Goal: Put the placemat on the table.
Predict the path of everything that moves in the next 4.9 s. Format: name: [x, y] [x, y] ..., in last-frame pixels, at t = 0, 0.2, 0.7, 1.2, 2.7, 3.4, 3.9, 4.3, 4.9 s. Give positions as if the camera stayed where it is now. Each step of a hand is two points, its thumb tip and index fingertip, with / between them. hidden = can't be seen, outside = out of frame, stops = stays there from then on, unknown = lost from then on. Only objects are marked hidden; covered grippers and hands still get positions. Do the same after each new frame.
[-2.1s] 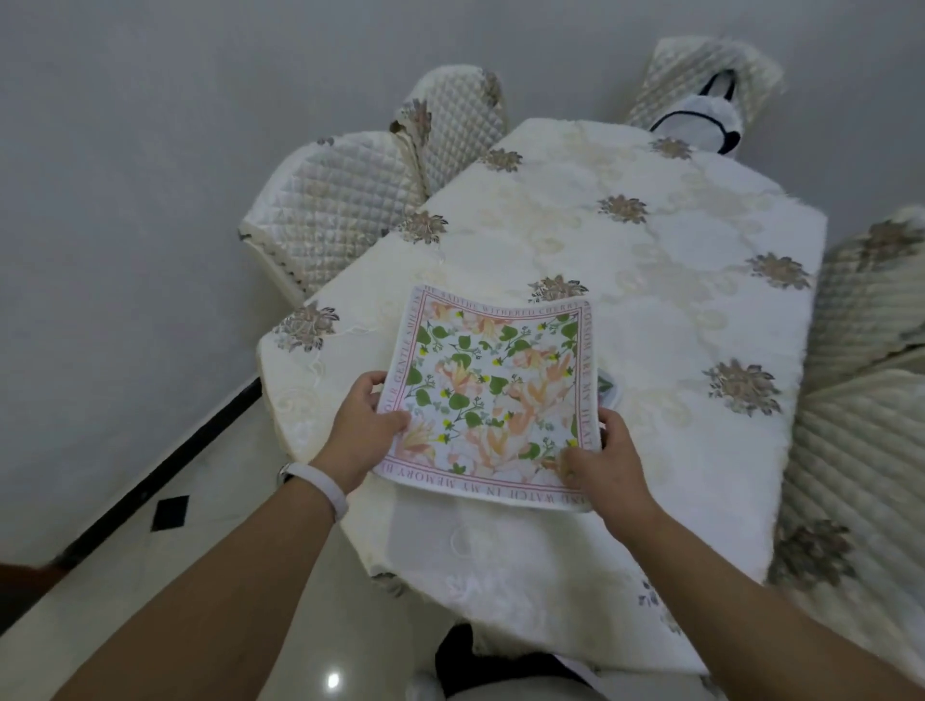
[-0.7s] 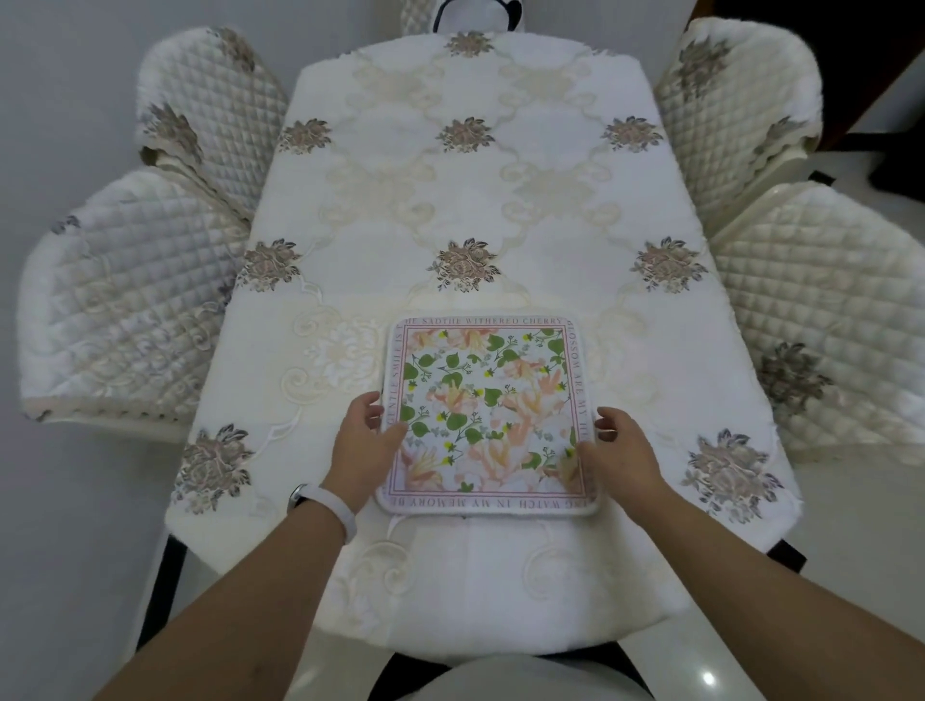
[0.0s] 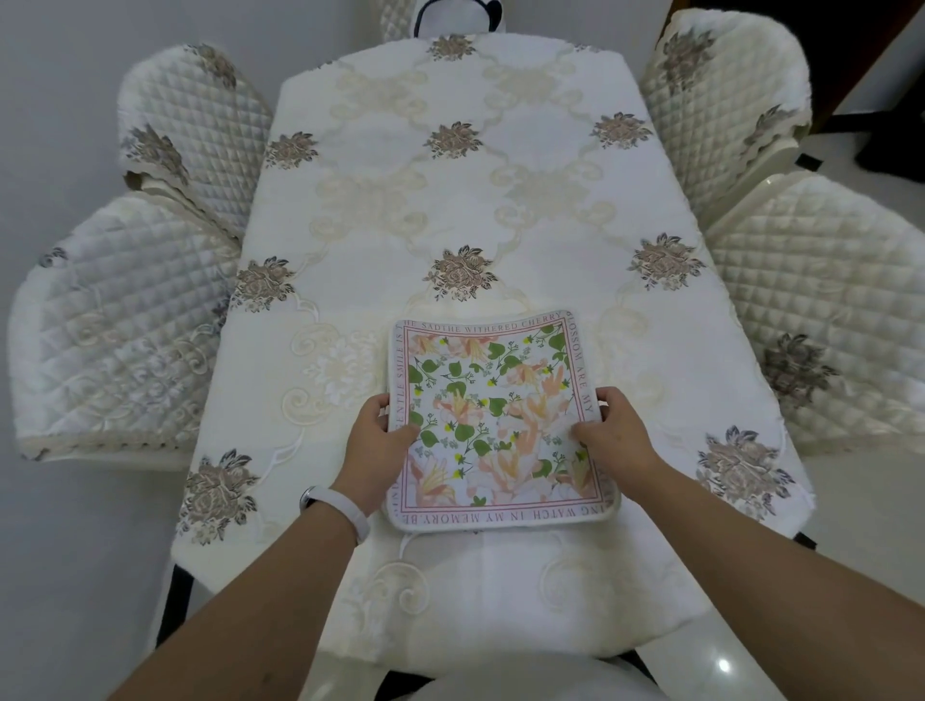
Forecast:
green-leaf and lily placemat with lettered border: [494, 419] [498, 413] [596, 450] [862, 532] outside outside outside outside outside
left hand: [414, 425]/[404, 401] [411, 417]/[399, 390] [492, 426]/[485, 392] [722, 476]/[719, 436] outside outside outside outside outside
right hand: [578, 428]/[581, 401] [587, 422]/[592, 394] [711, 505]/[734, 469] outside outside outside outside outside outside

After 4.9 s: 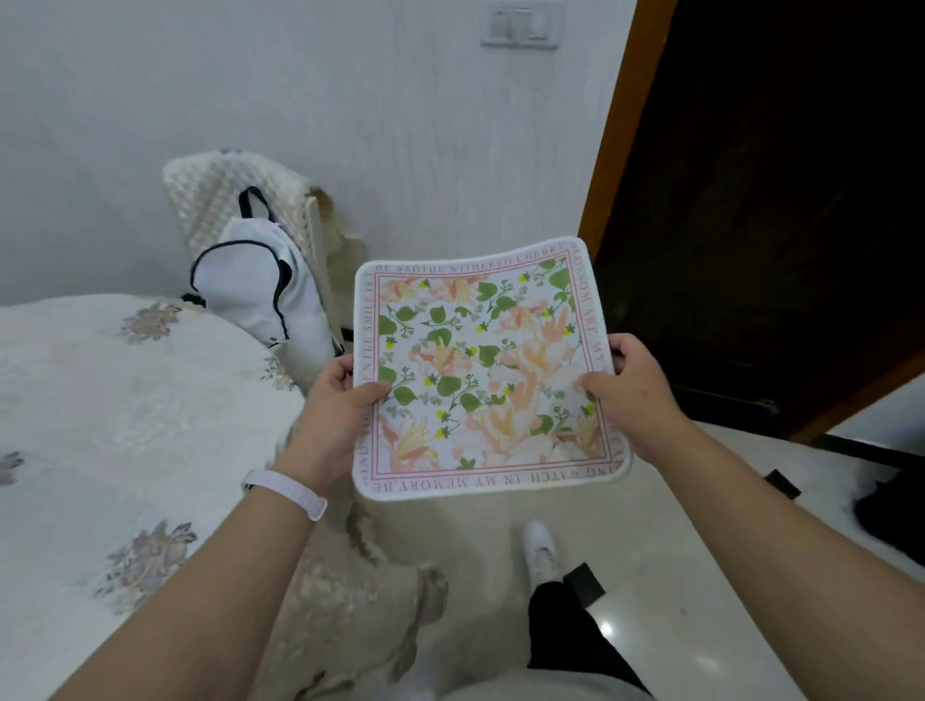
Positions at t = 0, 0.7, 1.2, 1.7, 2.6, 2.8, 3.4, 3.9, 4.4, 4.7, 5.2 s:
green-leaf and lily placemat with lettered border: [484, 371] [420, 266] [307, 277] [182, 300] [131, 350] [134, 351] [144, 361] [144, 360] [152, 360] [154, 366] [136, 372]
left hand: [388, 386]/[378, 369] [361, 283]/[346, 274] [244, 310]/[231, 308] [119, 343]/[104, 344] [157, 367]/[144, 379] [172, 355]/[158, 370] [176, 361]/[167, 369] [170, 338]/[146, 364] [103, 389]/[68, 417] [87, 407]/[52, 444] [135, 381]/[99, 414]
right hand: [582, 377]/[587, 346] [489, 238]/[486, 218] [356, 232]/[349, 219] [216, 242]/[203, 230] [95, 287]/[81, 294] [91, 295]/[74, 301] [90, 309]/[76, 320] [148, 337]/[121, 356] [92, 387]/[63, 411] [67, 386]/[33, 407] [110, 336]/[81, 345]

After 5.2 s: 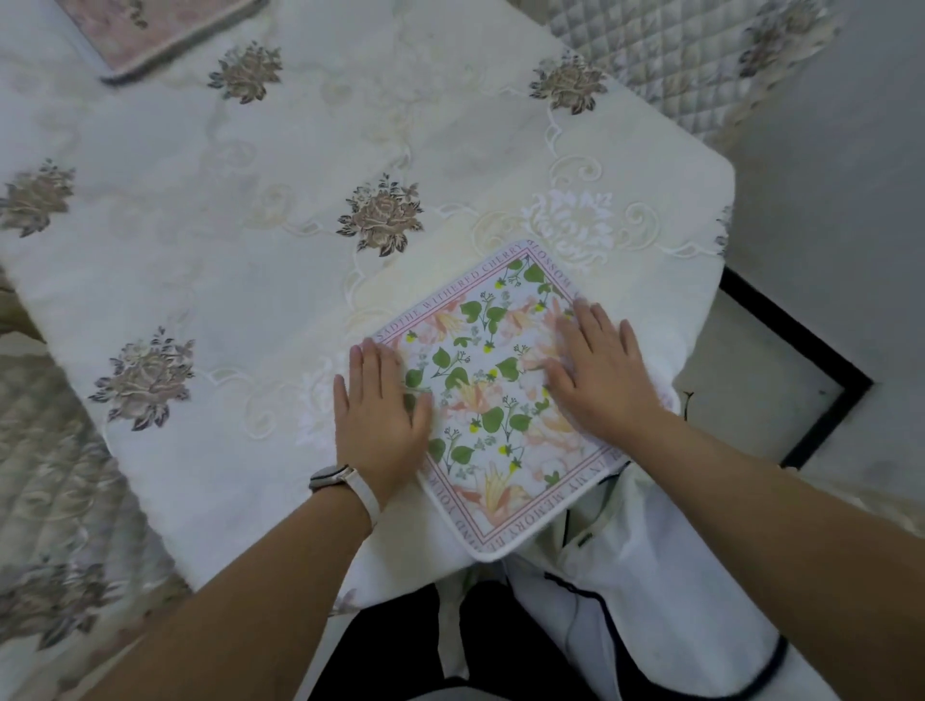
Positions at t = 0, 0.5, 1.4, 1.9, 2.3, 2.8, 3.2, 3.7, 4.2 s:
left hand: [421, 389]/[380, 343] [567, 496]/[507, 420] [416, 367]/[388, 333] [366, 427]/[348, 369] [162, 518]/[150, 454] outside outside outside outside
right hand: [552, 358]/[562, 315] [527, 433]/[523, 385] [557, 316]/[563, 302] [452, 358]/[451, 312] [264, 440]/[286, 381] outside outside outside outside

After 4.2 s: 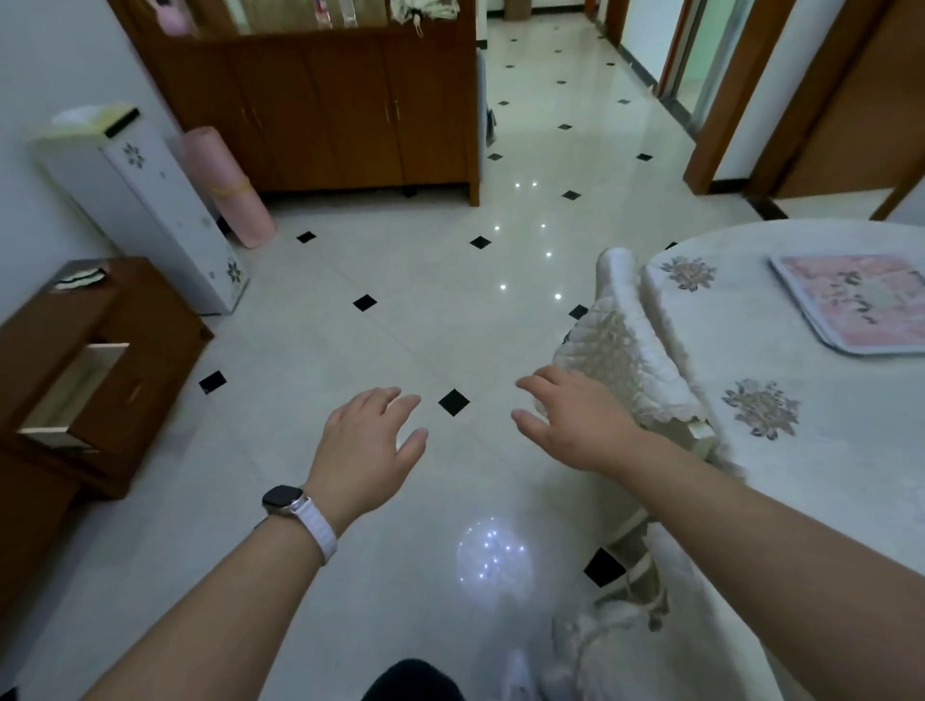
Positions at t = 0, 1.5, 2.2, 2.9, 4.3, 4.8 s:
left hand: [419, 430]/[411, 401] [542, 189]/[548, 192] [616, 141]/[623, 147] [669, 120]/[679, 129] [911, 201]/[918, 228] outside
right hand: [515, 409]/[519, 380] [602, 207]/[619, 209] [659, 153]/[677, 156] [697, 136]/[716, 145] [879, 233]/[883, 253] [840, 262]/[823, 286]

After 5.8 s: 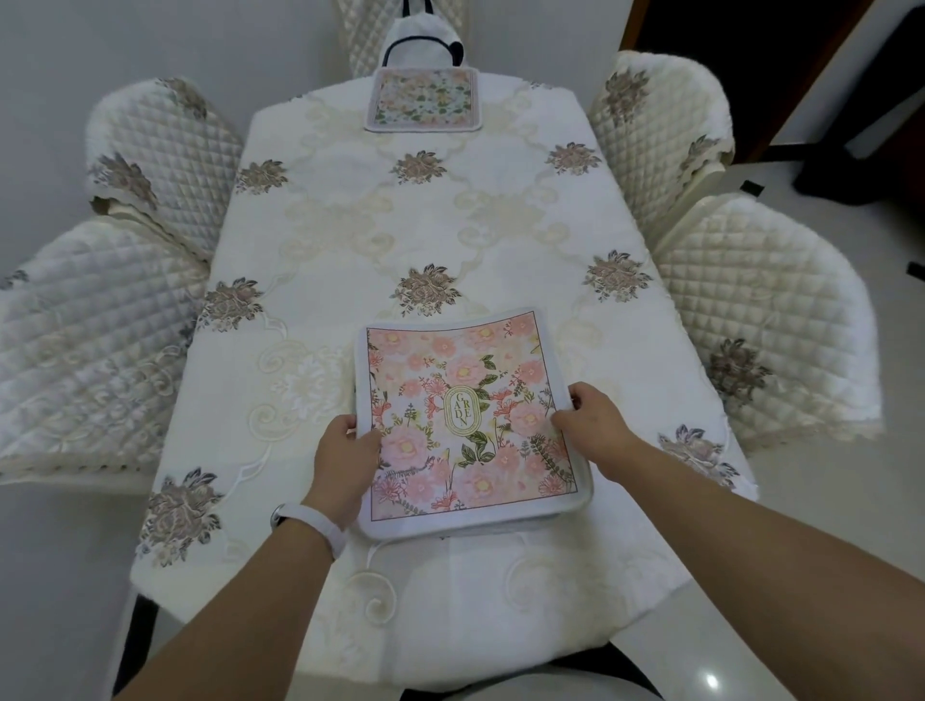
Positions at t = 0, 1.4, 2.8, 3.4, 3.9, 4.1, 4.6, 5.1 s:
pink floral placemat with oval emblem: [464, 412] outside outside outside [873, 38] [825, 28] [699, 3] [610, 56]
left hand: [374, 430]/[370, 419] outside outside [903, 83]/[893, 74] [854, 39]/[845, 28] [803, 39]/[792, 32] [679, 24]/[670, 18] [611, 88]/[601, 87]
right hand: [560, 414]/[555, 404] outside outside outside outside [891, 11]/outside outside [632, 19]/[624, 9]

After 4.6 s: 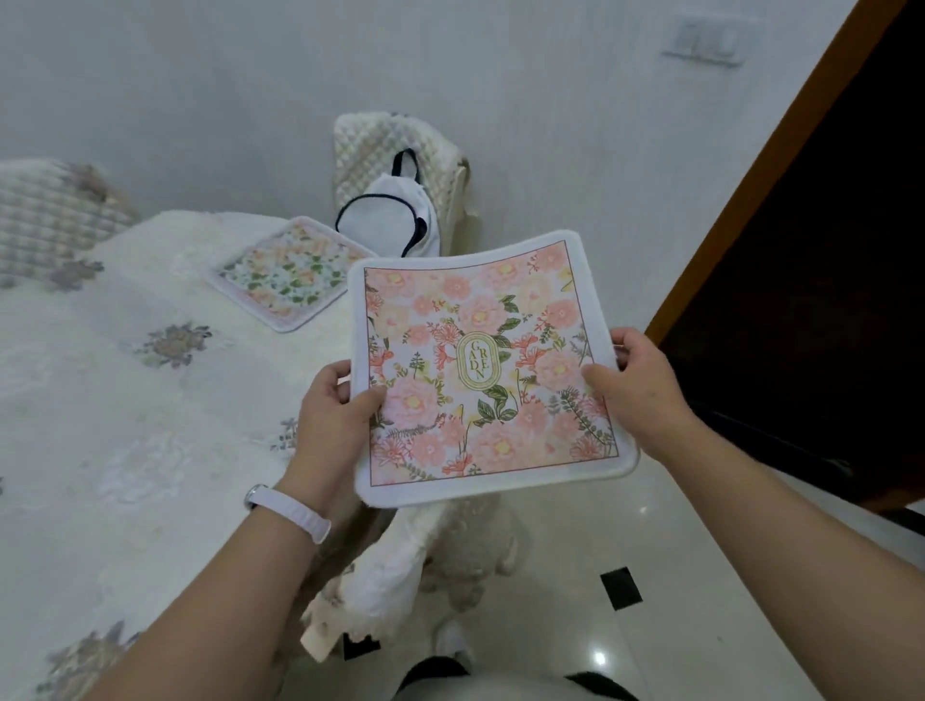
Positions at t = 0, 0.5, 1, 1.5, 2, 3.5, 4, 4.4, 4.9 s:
pink floral placemat with oval emblem: [480, 361] [327, 361] [311, 381] [305, 412] stops
left hand: [381, 386]/[370, 370] [240, 417]/[224, 409] [257, 441]/[233, 444] [255, 474]/[234, 474] [245, 477]/[212, 485] [260, 431]/[218, 425] [341, 449]/[315, 438] [329, 444]/[298, 433] [259, 424]/[221, 417]
right hand: [585, 363]/[590, 341] [407, 325]/[403, 307] [372, 339]/[364, 328] [362, 364]/[356, 357] [363, 368]/[360, 359] [313, 372]/[299, 349] [347, 426]/[330, 402] [348, 433]/[326, 412] [305, 379]/[287, 358]

